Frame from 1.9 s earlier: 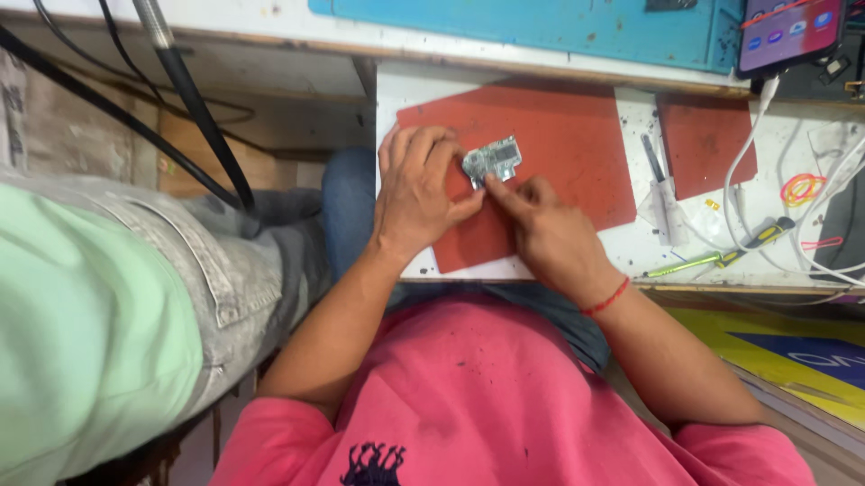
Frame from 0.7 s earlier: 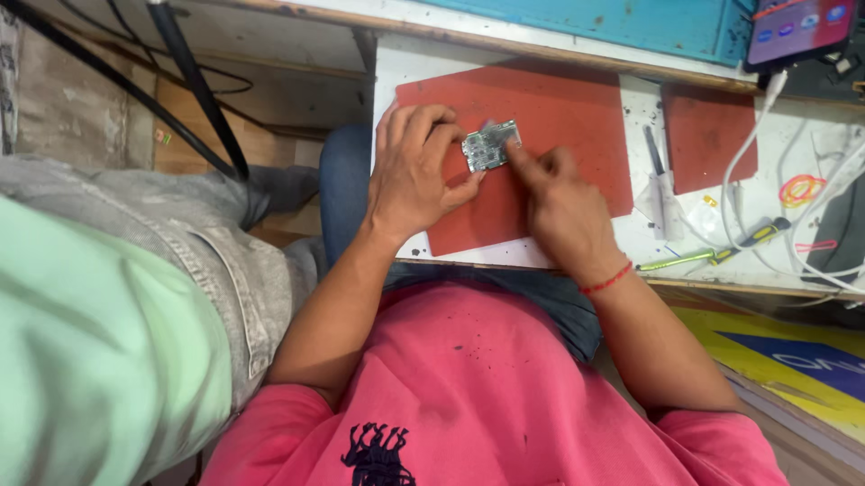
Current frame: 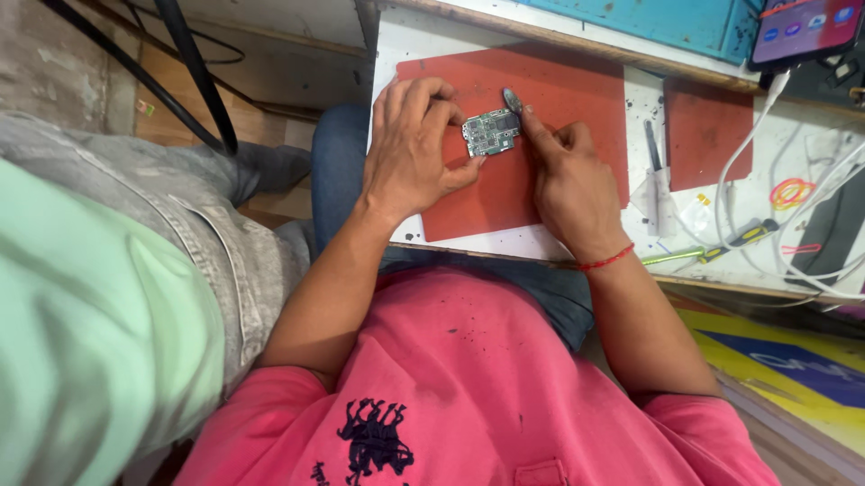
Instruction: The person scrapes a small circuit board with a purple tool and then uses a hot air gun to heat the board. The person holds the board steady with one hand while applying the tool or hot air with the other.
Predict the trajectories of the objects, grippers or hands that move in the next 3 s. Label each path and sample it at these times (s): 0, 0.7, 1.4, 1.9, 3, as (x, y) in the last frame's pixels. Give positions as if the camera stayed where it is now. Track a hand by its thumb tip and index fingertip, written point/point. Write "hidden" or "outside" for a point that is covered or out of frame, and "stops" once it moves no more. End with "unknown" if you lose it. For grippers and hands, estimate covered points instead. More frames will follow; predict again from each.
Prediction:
small green circuit board: (491, 132) (496, 123) (472, 164) (493, 240) (468, 108)
purple and teal toothbrush: (523, 120) (541, 128) (495, 206) (525, 287) (479, 118)
left hand: (477, 160)/(458, 124) (484, 165)/(476, 122) (452, 204)/(436, 200) (347, 161)/(328, 159) (564, 318)/(587, 298)
right hand: (541, 161)/(526, 123) (528, 151)/(541, 123) (500, 204)/(494, 169) (530, 265)/(524, 230) (515, 137)/(489, 108)

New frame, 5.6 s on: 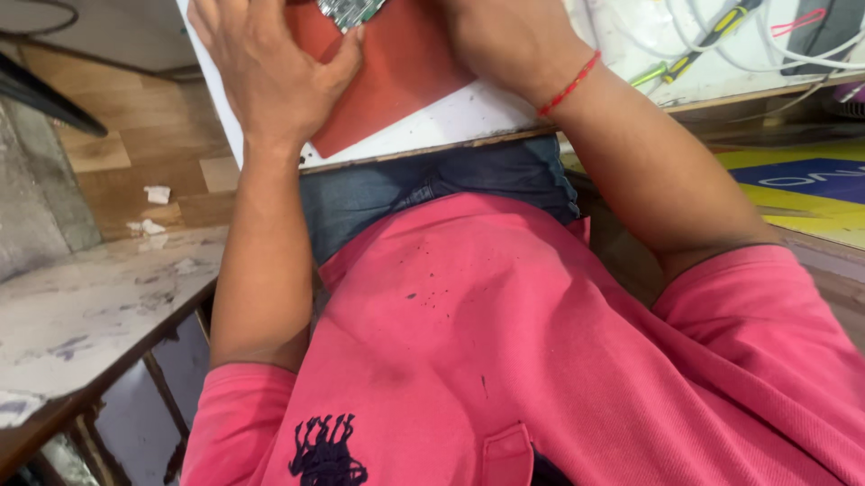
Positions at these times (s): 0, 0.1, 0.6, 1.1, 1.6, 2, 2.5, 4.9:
purple and teal toothbrush: hidden (359, 21) (362, 30) (358, 14) outside (359, 31) (361, 3) outside

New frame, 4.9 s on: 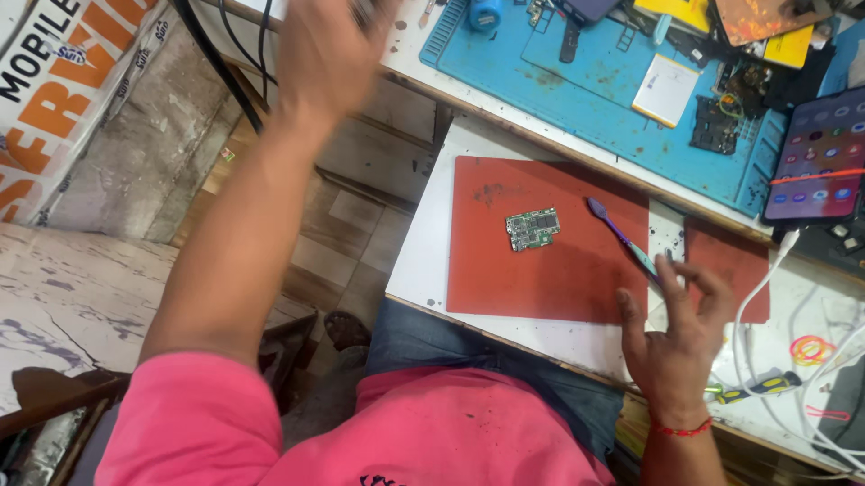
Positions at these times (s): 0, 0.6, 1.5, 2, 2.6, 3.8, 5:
small green circuit board: (532, 228) (532, 228) (503, 217) (501, 207) (509, 200) (523, 208) (523, 195)
black hot air gun with hose: hidden (444, 227) (401, 219) (429, 234) (423, 234) (434, 244) (436, 248)
right hand: (618, 289)/(658, 254) (492, 243)/(501, 209) (546, 231)/(522, 185) (547, 224)/(533, 189) (544, 228)/(538, 196) (545, 221)/(542, 190) (543, 219)/(540, 184)

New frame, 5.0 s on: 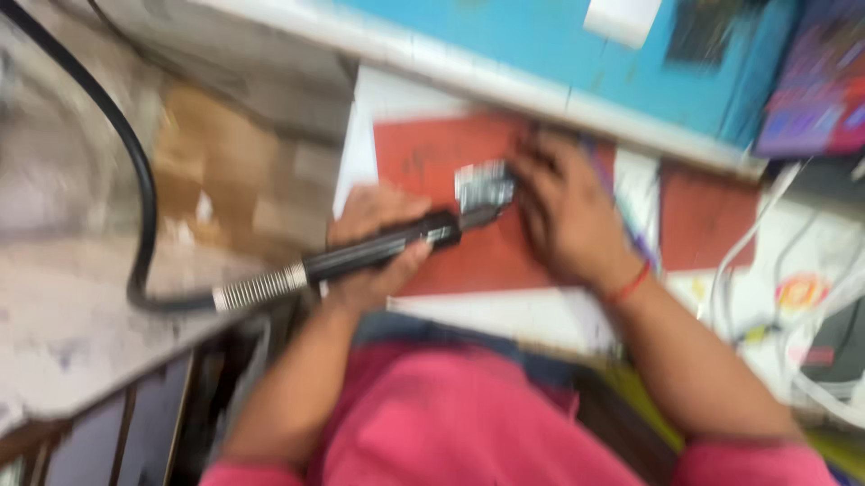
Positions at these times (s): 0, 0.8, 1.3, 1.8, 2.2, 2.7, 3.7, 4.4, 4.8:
black hot air gun with hose: (392, 244) (370, 219) (367, 218) (375, 222) (366, 220) (364, 222) (375, 232) stops
left hand: (422, 230)/(414, 195) (409, 225)/(399, 192) (411, 224)/(399, 196) (415, 218)/(401, 187) (412, 220)/(396, 189) (408, 217)/(396, 191) (414, 228)/(402, 203) (406, 222)/(398, 199) (412, 230)/(403, 205)

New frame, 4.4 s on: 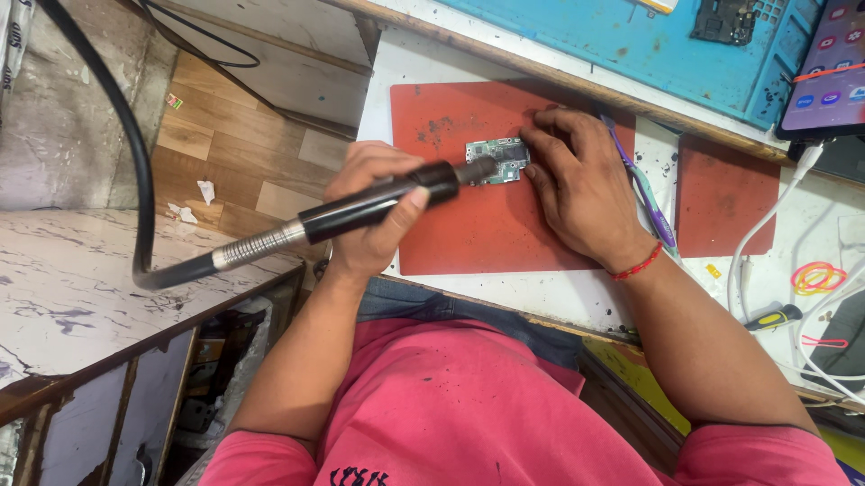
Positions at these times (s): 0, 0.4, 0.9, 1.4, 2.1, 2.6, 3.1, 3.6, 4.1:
black hot air gun with hose: (388, 200) (392, 204) (392, 204) (394, 201) (394, 199) (393, 202) (402, 211) (397, 206) (394, 201)

